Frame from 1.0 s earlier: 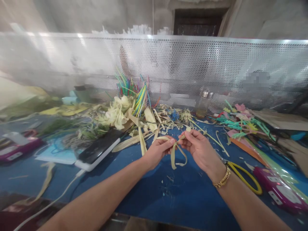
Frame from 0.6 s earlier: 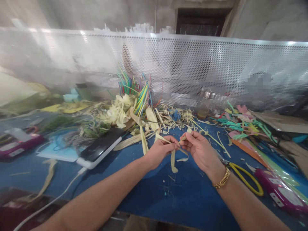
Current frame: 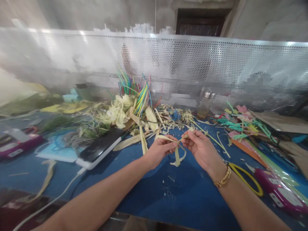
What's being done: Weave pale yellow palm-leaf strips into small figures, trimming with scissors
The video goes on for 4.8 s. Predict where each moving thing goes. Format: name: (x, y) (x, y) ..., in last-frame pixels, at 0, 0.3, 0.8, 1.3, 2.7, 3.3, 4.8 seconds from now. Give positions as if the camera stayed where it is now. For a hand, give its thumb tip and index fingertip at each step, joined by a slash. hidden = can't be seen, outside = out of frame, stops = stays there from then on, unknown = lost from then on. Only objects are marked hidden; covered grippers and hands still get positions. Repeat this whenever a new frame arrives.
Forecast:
pale yellow palm-leaf strip weaving: (177, 145) (176, 145) (177, 149) (176, 149) (176, 139) (175, 141) (173, 137)
left hand: (179, 144)/(178, 143) (179, 142)/(177, 144) (181, 146)/(180, 149) (180, 147)/(178, 150) (177, 139)/(178, 141) (179, 143)/(176, 143) (172, 135)/(171, 139)
right hand: (190, 132)/(187, 136) (190, 132)/(186, 136) (195, 129)/(194, 132) (205, 125)/(204, 127) (181, 142)/(180, 141) (181, 142)/(182, 147) (182, 141)/(179, 143)

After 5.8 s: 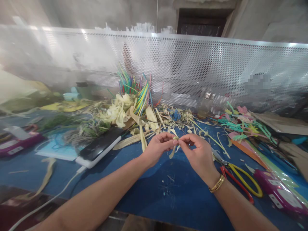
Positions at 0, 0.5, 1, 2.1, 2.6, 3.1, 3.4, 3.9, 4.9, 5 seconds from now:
left hand: (178, 142)/(176, 141) (175, 137)/(173, 140) (175, 137)/(173, 141) (179, 144)/(175, 144) (175, 141)/(172, 142) (172, 135)/(170, 138) (173, 137)/(172, 140) (176, 143)/(173, 144) (174, 142)/(169, 143) (173, 142)/(169, 143)
right hand: (181, 142)/(180, 143) (180, 143)/(176, 144) (178, 144)/(175, 143) (178, 142)/(181, 145) (176, 145)/(176, 145) (178, 144)/(177, 143) (177, 142)/(175, 146) (177, 145)/(177, 149) (183, 140)/(186, 135) (189, 135)/(190, 132)

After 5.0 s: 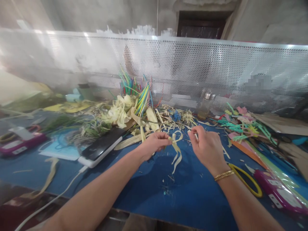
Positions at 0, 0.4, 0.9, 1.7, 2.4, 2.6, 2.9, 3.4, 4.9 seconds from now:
pale yellow palm-leaf strip weaving: (174, 142) (172, 142) (173, 147) (172, 151) (173, 148) (176, 142) (176, 141) (176, 140) (171, 138)
left hand: (174, 143)/(169, 143) (172, 143)/(169, 141) (173, 147)/(170, 147) (172, 156)/(171, 156) (172, 150)/(172, 151) (174, 150)/(175, 144) (180, 151)/(174, 141) (179, 143)/(175, 141) (171, 137)/(168, 135)
right hand: (189, 135)/(190, 133) (180, 145)/(173, 143) (176, 149)/(174, 150) (173, 151)/(174, 151) (174, 146)/(176, 152) (179, 141)/(179, 147) (178, 140)/(178, 146) (179, 139)/(180, 147) (184, 140)/(182, 138)

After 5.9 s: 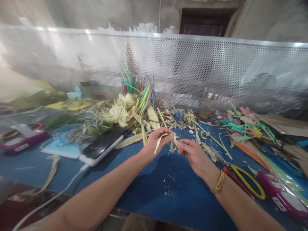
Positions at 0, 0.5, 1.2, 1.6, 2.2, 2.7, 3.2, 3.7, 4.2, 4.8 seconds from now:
pale yellow palm-leaf strip weaving: (174, 137) (175, 139) (175, 140) (176, 140) (180, 147) (180, 151) (178, 152) (178, 144) (179, 150) (180, 157)
left hand: (176, 137)/(173, 135) (178, 140)/(175, 138) (178, 142)/(177, 140) (179, 143)/(175, 139) (181, 148)/(178, 148) (180, 145)/(179, 150) (182, 148)/(181, 156) (180, 142)/(177, 144) (183, 150)/(177, 154) (187, 159)/(179, 162)
right hand: (177, 143)/(176, 147) (178, 144)/(179, 150) (178, 143)/(179, 150) (180, 140)/(181, 145) (183, 138)/(184, 142) (197, 130)/(198, 133) (199, 129)/(200, 133) (194, 131)/(197, 127) (181, 143)/(181, 146) (181, 142)/(184, 146)

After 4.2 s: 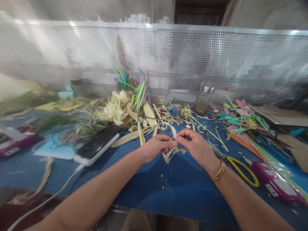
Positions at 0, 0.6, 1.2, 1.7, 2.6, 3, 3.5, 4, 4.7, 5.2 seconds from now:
pale yellow palm-leaf strip weaving: (175, 145) (176, 152) (179, 153) (174, 145) (172, 135) (171, 136) (171, 140) (177, 141) (173, 139) (176, 141)
left hand: (179, 145)/(173, 149) (183, 154)/(175, 157) (182, 153)/(178, 156) (178, 142)/(176, 150) (173, 135)/(175, 139) (177, 139)/(171, 142) (176, 141)/(172, 143) (179, 144)/(177, 147) (178, 139)/(176, 140) (178, 140)/(174, 138)
right hand: (176, 138)/(177, 142) (176, 137)/(179, 141) (176, 135)/(176, 141) (178, 137)/(183, 144) (179, 137)/(182, 142) (177, 141)/(181, 147) (180, 139)/(182, 146) (178, 134)/(178, 138) (177, 135)/(180, 141) (180, 133)/(184, 138)

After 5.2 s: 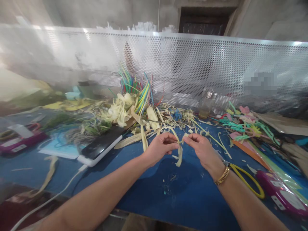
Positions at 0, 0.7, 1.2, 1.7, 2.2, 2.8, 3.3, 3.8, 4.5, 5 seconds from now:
pale yellow palm-leaf strip weaving: (180, 145) (179, 149) (183, 151) (177, 137) (175, 136) (177, 139) stops
left hand: (181, 145)/(177, 142) (183, 148)/(177, 151) (185, 150)/(181, 153) (178, 140)/(175, 139) (177, 142)/(177, 141) (179, 141)/(179, 141) (178, 140)/(178, 142) (179, 142)/(176, 139) (177, 141)/(177, 139) (174, 138)/(174, 137)
right hand: (184, 137)/(187, 143) (180, 140)/(184, 147) (183, 137)/(185, 143) (179, 142)/(181, 137) (181, 142)/(178, 141) (181, 141)/(182, 143) (179, 143)/(180, 143) (180, 144)/(180, 145) (181, 142)/(181, 147) (180, 142)/(181, 149)

